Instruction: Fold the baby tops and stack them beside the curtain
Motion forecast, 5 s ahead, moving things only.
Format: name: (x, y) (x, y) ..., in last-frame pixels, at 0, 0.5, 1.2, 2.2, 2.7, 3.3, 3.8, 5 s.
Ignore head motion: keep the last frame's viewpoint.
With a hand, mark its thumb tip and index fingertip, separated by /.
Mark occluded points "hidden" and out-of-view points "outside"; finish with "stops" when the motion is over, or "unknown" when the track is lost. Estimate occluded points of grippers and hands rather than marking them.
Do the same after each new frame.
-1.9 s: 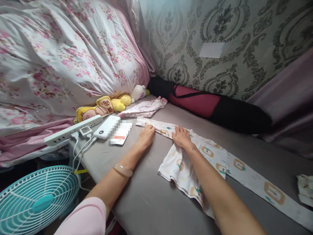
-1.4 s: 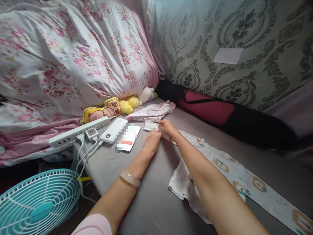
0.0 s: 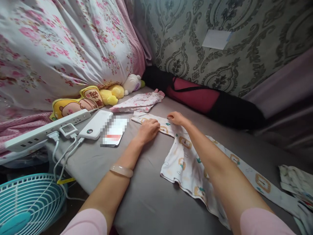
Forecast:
white lion-print baby top: (198, 163) (193, 163) (192, 159) (192, 159) (192, 159) (198, 163) (197, 162) (192, 158)
left hand: (159, 127)/(160, 127) (168, 141)/(171, 136) (153, 126)/(149, 119) (156, 131)/(155, 124) (158, 129)/(156, 122) (166, 181)/(161, 167) (167, 178)/(168, 176) (203, 197)/(205, 187)
right hand: (168, 117)/(166, 119) (176, 120)/(175, 120) (166, 124)/(167, 119) (204, 139)/(209, 136) (220, 148)/(222, 142) outside/(227, 229) (239, 232)/(220, 220) (223, 150)/(215, 144)

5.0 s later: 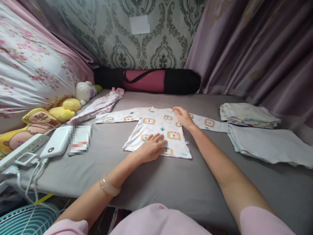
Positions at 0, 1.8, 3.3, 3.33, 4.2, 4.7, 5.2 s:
left hand: (165, 149)/(168, 143) (186, 156)/(184, 157) (136, 118)/(138, 117) (136, 118)/(138, 117) (138, 121)/(135, 125) (137, 120)/(137, 122) (138, 120)/(136, 119)
right hand: (175, 112)/(170, 111) (166, 137)/(164, 128) (128, 143)/(131, 145) (128, 143)/(130, 145) (142, 126)/(141, 120) (140, 128)/(143, 120) (140, 128)/(143, 120)

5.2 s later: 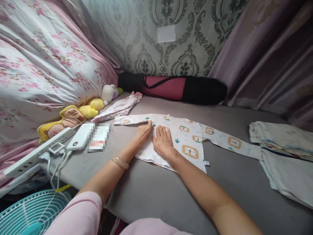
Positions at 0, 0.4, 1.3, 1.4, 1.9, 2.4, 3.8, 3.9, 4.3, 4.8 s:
left hand: (152, 127)/(151, 126) (143, 131)/(142, 127) (176, 161)/(172, 141) (175, 163)/(171, 142) (168, 175)/(175, 163) (175, 187)/(180, 168) (179, 191)/(182, 172) (179, 191)/(182, 172) (154, 167)/(157, 157) (129, 160)/(132, 157)
right hand: (153, 136)/(158, 128) (148, 143)/(148, 133) (178, 141)/(178, 132) (177, 146)/(176, 136) (182, 183)/(175, 165) (187, 152)/(180, 146) (181, 165)/(177, 152) (183, 167)/(178, 153) (195, 174)/(189, 160) (194, 175)/(188, 162)

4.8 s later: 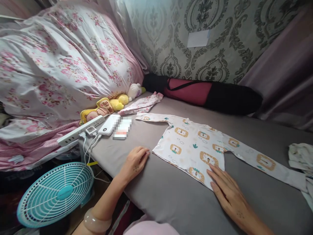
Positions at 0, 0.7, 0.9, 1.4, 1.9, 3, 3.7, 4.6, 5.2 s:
white lion-print baby top: (192, 147) (192, 147) (192, 147) (192, 147) (193, 147) (197, 147) (199, 148) (191, 149) (189, 149)
left hand: (147, 153)/(150, 151) (159, 150)/(161, 151) (161, 150)/(163, 152) (163, 152)/(165, 153) (172, 152)/(172, 152) (224, 146)/(222, 135) (221, 148)/(225, 133) (185, 120)/(182, 119) (182, 124)/(184, 119)
right hand: (212, 185)/(206, 171) (273, 176)/(269, 177) (284, 177)/(276, 175) unknown

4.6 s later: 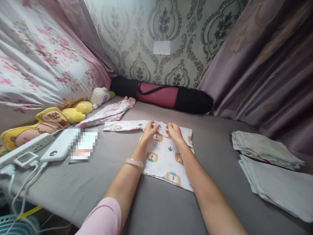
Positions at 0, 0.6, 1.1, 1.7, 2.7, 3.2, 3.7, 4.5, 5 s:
left hand: (158, 124)/(156, 123) (155, 128)/(158, 123) (158, 132)/(162, 127) (158, 132)/(161, 127) (137, 120)/(137, 119) (113, 127)/(105, 128) unknown
right hand: (168, 124)/(165, 127) (166, 130)/(164, 127) (164, 132)/(169, 127) (181, 135)/(189, 131) (165, 131)/(166, 126) (151, 131)/(153, 126) (150, 126)/(148, 126) (141, 132)/(145, 122) (170, 125)/(166, 124)

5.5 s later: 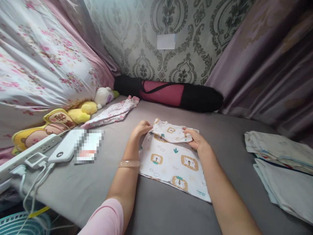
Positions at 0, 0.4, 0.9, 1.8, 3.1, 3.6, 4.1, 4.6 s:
left hand: (152, 127)/(151, 128) (151, 133)/(150, 131) (162, 129)/(161, 124) (162, 128)/(163, 123) (164, 129)/(160, 123) (163, 138)/(162, 129) (155, 149)/(156, 140) (153, 151)/(155, 145)

